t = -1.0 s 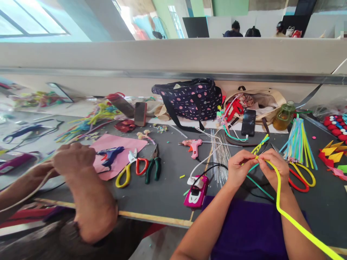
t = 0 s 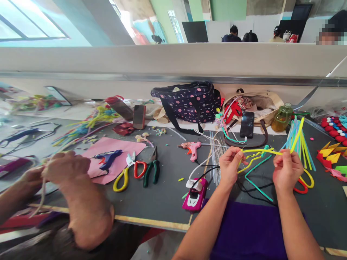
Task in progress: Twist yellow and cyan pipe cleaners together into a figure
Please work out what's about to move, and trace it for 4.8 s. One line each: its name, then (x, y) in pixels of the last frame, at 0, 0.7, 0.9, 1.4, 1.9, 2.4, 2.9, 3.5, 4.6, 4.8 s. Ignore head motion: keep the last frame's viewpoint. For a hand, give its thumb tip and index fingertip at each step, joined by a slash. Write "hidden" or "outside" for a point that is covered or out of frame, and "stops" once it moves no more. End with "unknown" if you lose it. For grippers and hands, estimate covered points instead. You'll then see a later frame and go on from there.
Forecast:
yellow and cyan pipe cleaner figure: (257, 154) (254, 150) (254, 151) (252, 156) (258, 156) (259, 158) (261, 157) (258, 156) (258, 161) (256, 163)
left hand: (243, 154)/(242, 153) (239, 150)/(238, 150) (240, 151)/(239, 151) (242, 153)/(241, 153) (255, 165)/(257, 167) (267, 180)/(271, 181) (264, 175)/(268, 173) (264, 177)/(270, 176) (254, 162)/(254, 165) (254, 161)/(252, 162)
right hand: (285, 152)/(281, 155) (262, 162)/(273, 143) (274, 160)/(273, 156) (260, 164)/(257, 172) (269, 154)/(264, 149) (278, 152)/(276, 152) (305, 152)/(310, 149) (271, 157)/(268, 164) (259, 165)/(257, 166) (260, 162)/(258, 164)

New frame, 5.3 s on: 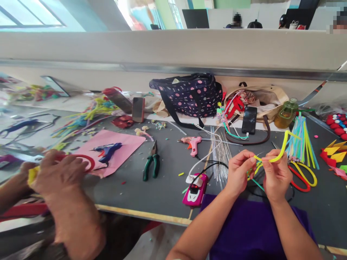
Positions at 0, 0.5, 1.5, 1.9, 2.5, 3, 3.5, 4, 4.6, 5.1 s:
yellow and cyan pipe cleaner figure: (259, 162) (256, 165) (257, 167) stops
left hand: (256, 159)/(254, 161) (256, 158)/(254, 160) (252, 154)/(252, 156) (248, 156)/(251, 155) (252, 152)/(251, 155) (251, 153)/(250, 154) (247, 151)/(246, 152) (247, 152)/(246, 152) (253, 155)/(252, 156) (251, 153)/(250, 155)
right hand: (264, 161)/(262, 162) (262, 154)/(260, 157) (257, 151)/(256, 154) (258, 150)/(256, 153) (257, 151)/(255, 154) (285, 149)/(280, 153) (276, 150)/(272, 146) (278, 148)/(286, 134) (276, 147)/(279, 136) (273, 162)/(272, 162)

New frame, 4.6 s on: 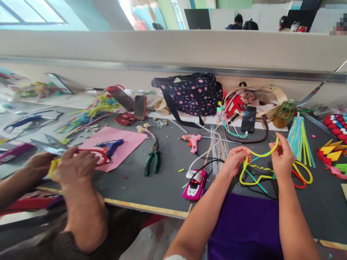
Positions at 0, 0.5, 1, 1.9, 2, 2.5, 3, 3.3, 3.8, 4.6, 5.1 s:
yellow and cyan pipe cleaner figure: (258, 166) (257, 165) (257, 165) (259, 167) (260, 167) (258, 169) (259, 171) (259, 170) (259, 169) (252, 172) (254, 170)
left hand: (251, 152)/(250, 154) (249, 150)/(248, 152) (249, 151)/(247, 153) (252, 154)/(250, 156) (251, 154)/(249, 155) (253, 154)/(251, 156) (257, 161)/(257, 163) (257, 157)/(256, 160) (257, 159)/(257, 159) (254, 159)/(253, 158) (251, 154)/(251, 154)
right hand: (273, 144)/(276, 135) (270, 158)/(269, 159) (273, 154)/(266, 142) (278, 144)/(274, 146) (282, 144)/(282, 144) (271, 147)/(265, 145) (271, 143)/(272, 136) (275, 143)/(279, 139) (266, 143)/(269, 149) (235, 139)/(239, 147) (265, 155)/(263, 154)

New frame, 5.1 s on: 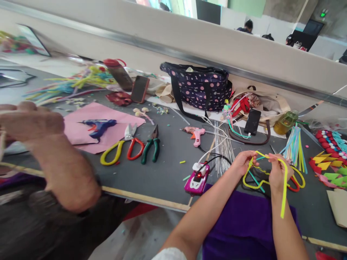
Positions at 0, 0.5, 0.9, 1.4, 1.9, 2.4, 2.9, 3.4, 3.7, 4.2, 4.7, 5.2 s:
left hand: (255, 155)/(256, 154) (255, 152)/(254, 155) (254, 152)/(253, 153) (253, 150)/(252, 151) (254, 152)/(253, 152) (256, 153)/(252, 155) (257, 155)/(254, 156) (258, 156)/(256, 157) (262, 160)/(260, 161) (263, 160)/(259, 161) (264, 156)/(261, 158) (266, 156)/(264, 156)
right hand: (272, 156)/(269, 156) (274, 154)/(271, 154) (275, 156)/(271, 155) (288, 162)/(280, 157) (279, 157)/(279, 150) (273, 160)/(269, 157) (268, 163)/(263, 158) (275, 169)/(266, 158) (277, 157)/(275, 155) (290, 145)/(290, 142) (274, 152)/(272, 157) (276, 149)/(275, 151)

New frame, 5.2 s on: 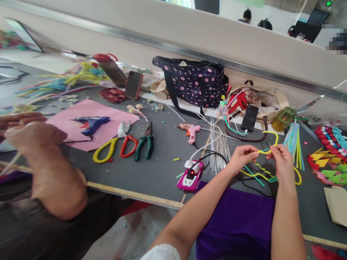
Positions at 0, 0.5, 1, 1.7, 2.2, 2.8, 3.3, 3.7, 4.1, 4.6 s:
yellow and cyan pipe cleaner figure: (259, 167) (259, 167) (256, 168) (252, 168) (254, 167) (256, 169) (257, 169) (257, 169) (256, 169) (250, 169)
left hand: (261, 154)/(259, 154) (261, 159)/(261, 159) (261, 158)/(259, 159) (256, 154)/(255, 154) (253, 152)/(253, 151) (252, 150)/(250, 152) (251, 148)/(249, 151) stops
right hand: (271, 147)/(271, 149) (263, 146)/(264, 149) (252, 141)/(251, 145) (262, 148)/(258, 150) (268, 152)/(266, 153) (267, 152)/(263, 153) (288, 154)/(285, 152) (293, 153)/(286, 153) (292, 160)/(290, 158) (257, 167)/(257, 165)

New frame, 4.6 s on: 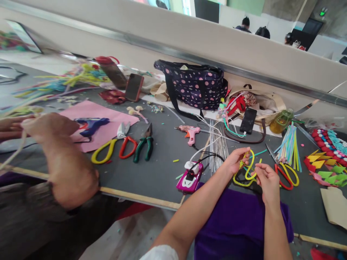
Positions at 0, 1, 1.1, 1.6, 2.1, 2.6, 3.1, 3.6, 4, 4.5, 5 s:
yellow and cyan pipe cleaner figure: (249, 170) (254, 169) (254, 169) (254, 169) (256, 170) (255, 169) (256, 169) (257, 171) (258, 170) (252, 169) (253, 171)
left hand: (251, 149)/(247, 153) (252, 150)/(249, 153) (252, 151)/(250, 153) (253, 151)/(250, 152) (253, 150)/(250, 152) (252, 149)/(250, 152) (251, 150)/(249, 152) (253, 150)/(251, 152) (254, 152)/(252, 153) (243, 143)/(242, 144) (246, 144)/(245, 146)
right hand: (256, 167)/(256, 166) (272, 140)/(271, 145) (280, 138)/(278, 142) (269, 147)/(279, 137) (260, 153)/(256, 154) (262, 151)/(257, 152) (264, 150)/(261, 151) (262, 148)/(259, 149) (263, 148)/(260, 153) (283, 148)/(277, 146) (257, 142)/(250, 141)

